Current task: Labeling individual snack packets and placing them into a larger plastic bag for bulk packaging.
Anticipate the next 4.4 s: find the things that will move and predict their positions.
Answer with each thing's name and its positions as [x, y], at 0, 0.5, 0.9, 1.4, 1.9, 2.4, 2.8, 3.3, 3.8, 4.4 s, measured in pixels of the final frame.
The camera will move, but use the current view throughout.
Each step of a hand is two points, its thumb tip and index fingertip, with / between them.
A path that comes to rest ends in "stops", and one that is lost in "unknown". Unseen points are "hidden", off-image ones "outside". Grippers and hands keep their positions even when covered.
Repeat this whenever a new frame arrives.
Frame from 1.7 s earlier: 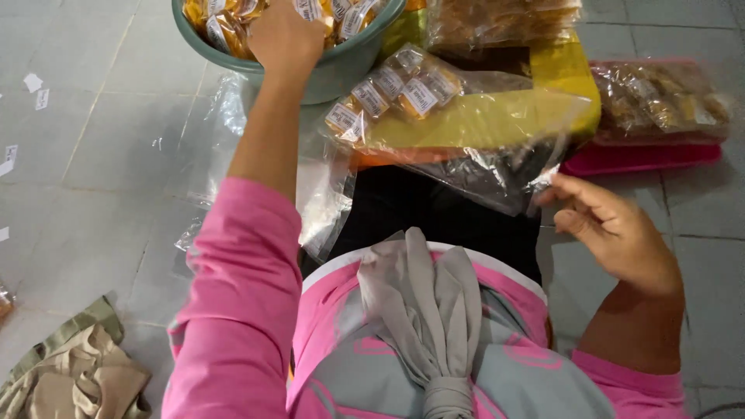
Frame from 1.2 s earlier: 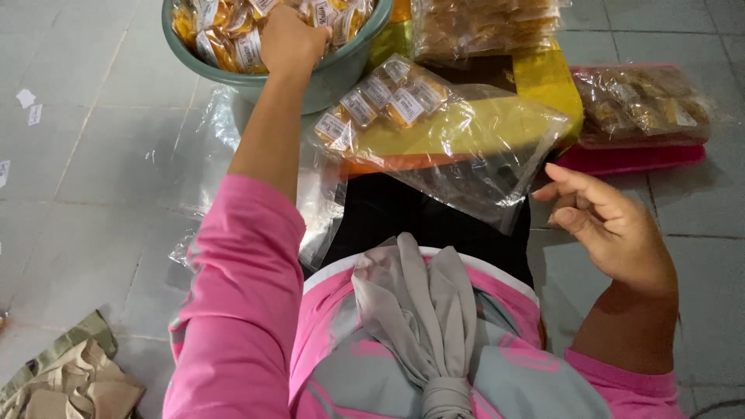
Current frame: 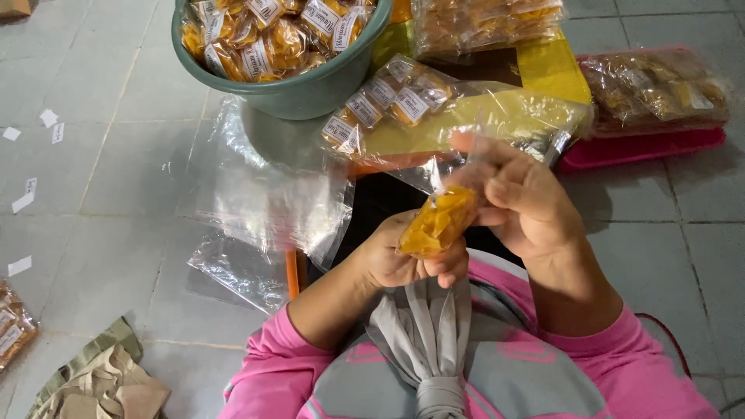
small labeled packet of orange chips: [440, 221] [446, 234] [445, 236] [444, 235] [450, 208] [452, 203] [430, 190] [416, 189] [415, 198] [408, 199]
left hand: [427, 233]/[453, 236] [450, 236]/[443, 204] [442, 205]/[446, 220] [437, 189]/[457, 210] [444, 206]/[444, 196] [438, 204]/[444, 184] [403, 178]/[426, 160] [411, 193]/[406, 162] [423, 203]/[415, 157] [418, 200]/[398, 151]
right hand: [494, 192]/[469, 148] [443, 225]/[466, 221] [460, 208]/[461, 203] [471, 182]/[463, 179] [456, 214]/[461, 172] [470, 213]/[477, 210] [473, 224]/[482, 220] [490, 224]/[481, 220] [501, 226]/[469, 199] [495, 233]/[465, 215]

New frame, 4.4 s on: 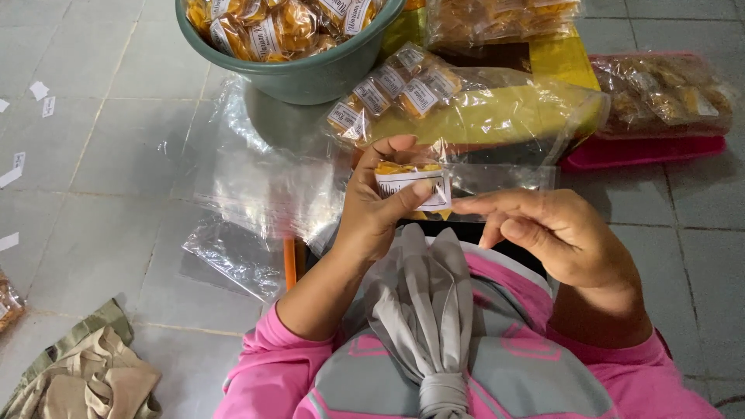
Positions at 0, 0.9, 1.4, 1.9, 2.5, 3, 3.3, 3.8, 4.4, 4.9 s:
small labeled packet of orange chips: [417, 190] [425, 193] [422, 188] [416, 170] [474, 178] [463, 220] [455, 213] [460, 188] [451, 169] [464, 190]
left hand: [426, 192]/[407, 140] [435, 199]/[420, 147] [419, 181]/[415, 149] [393, 161]/[399, 137] [423, 180]/[417, 182] [456, 204]/[449, 184] [440, 188]/[442, 192] [443, 188]/[441, 183] [426, 194]/[433, 203] [448, 189]/[449, 183]
right hand: [505, 228]/[475, 208] [503, 227]/[474, 189] [505, 213]/[487, 191] [536, 195]/[538, 130] [536, 164]/[536, 152] [471, 185]/[482, 191] [495, 175]/[491, 182] [484, 181]/[480, 182] [488, 188]/[486, 186] [498, 182]/[492, 175]

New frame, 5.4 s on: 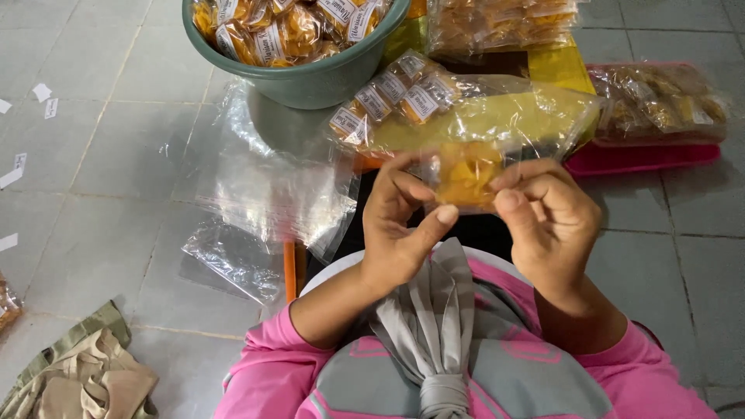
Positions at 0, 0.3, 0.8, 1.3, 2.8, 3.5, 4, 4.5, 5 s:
small labeled packet of orange chips: [466, 176] [453, 184] [459, 236] [597, 199] hidden [408, 124] [403, 127] stops
large clear plastic bag of snack packets: [463, 122] [463, 122] [463, 122] [463, 122] [464, 136] [465, 140] [463, 142] [460, 137] [460, 137]
left hand: [452, 204]/[430, 199] [436, 188]/[402, 144] [446, 222]/[456, 176] [458, 214]/[465, 176] [406, 149]/[375, 122] [401, 163]/[375, 138] [390, 161]/[369, 135] [278, 43]/[257, 27] [266, 41]/[247, 18]
right hand: [501, 192]/[504, 210] [480, 210]/[491, 226] [492, 259]/[481, 213] [623, 220]/[655, 198] [401, 140]/[398, 120] [402, 150]/[408, 99] [439, 143]/[453, 99] [558, 218]/[540, 182] [576, 219]/[563, 179]

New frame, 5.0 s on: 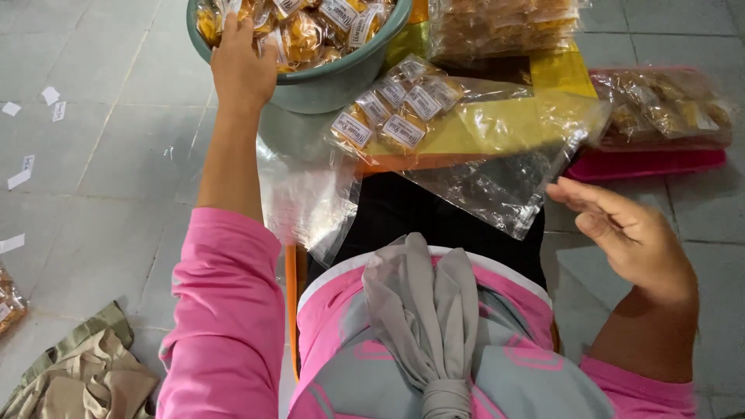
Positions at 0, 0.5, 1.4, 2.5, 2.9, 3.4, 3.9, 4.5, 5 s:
small labeled packet of orange chips: [236, 41] [230, 28] [377, 151] [460, 224] [465, 233] [443, 225] [449, 220] [445, 230] [443, 239]
left hand: [268, 44]/[249, 21] [228, 33]/[230, 26] [345, 127]/[339, 117] [458, 212]/[449, 215] [460, 219]/[458, 215] [442, 196]/[441, 197] [443, 201]/[443, 197] [445, 198]/[455, 214] [454, 222]/[452, 228]
right hand: [578, 224]/[565, 183] [586, 222]/[573, 181] [503, 231]/[504, 170] [467, 197]/[462, 191] [470, 203]/[483, 216] [493, 202]/[498, 182] [469, 204]/[477, 193] [469, 208]/[472, 206] [453, 230]/[482, 224]

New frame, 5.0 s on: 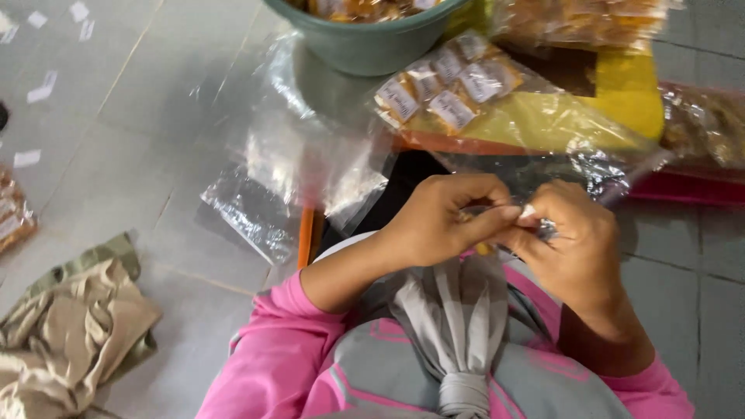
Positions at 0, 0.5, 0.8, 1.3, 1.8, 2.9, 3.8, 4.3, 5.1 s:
small labeled packet of orange chips: [495, 233] [487, 202] [506, 199] [506, 186] [492, 172] [499, 169] [491, 163] stops
left hand: [508, 218]/[504, 224] [484, 184]/[486, 171] [495, 193]/[496, 181] [503, 194]/[504, 160] [482, 166]/[474, 122] [506, 193]/[511, 160] [503, 187]/[507, 146] [500, 190]/[501, 155] [498, 185]/[502, 150]
right hand: [495, 227]/[530, 225] [495, 219]/[507, 195] [499, 215]/[501, 205] [515, 199]/[519, 194] [531, 184]/[533, 170] [578, 178]/[570, 162] [563, 185]/[557, 168] [545, 196]/[542, 167] [547, 192]/[544, 164]

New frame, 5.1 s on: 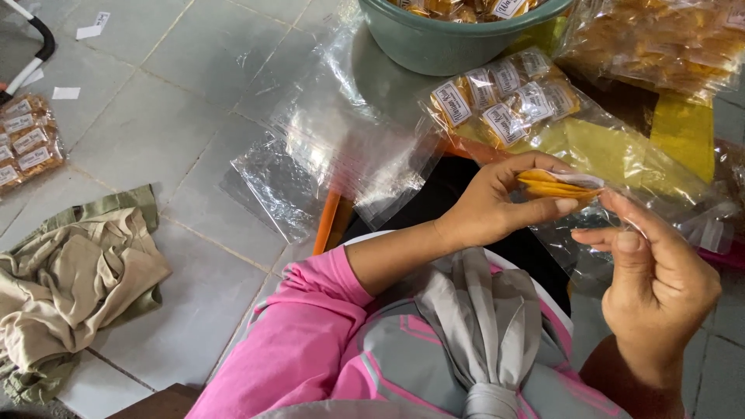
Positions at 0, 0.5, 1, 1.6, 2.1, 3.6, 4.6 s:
small labeled packet of orange chips: [560, 185] [560, 184] [557, 184] [557, 184] [553, 185] [535, 199] [545, 179]
left hand: [561, 213]/[572, 179] [561, 209]/[570, 177] [557, 205]/[567, 175] [557, 205]/[568, 175] [560, 207]/[565, 158] [543, 209]/[540, 150] [524, 177]/[519, 159]
right hand: [617, 229]/[618, 201] [610, 229]/[617, 201] [602, 231]/[613, 200] [592, 233]/[611, 199] [610, 229]/[608, 201] [590, 254]/[573, 221] [665, 257]/[700, 209]

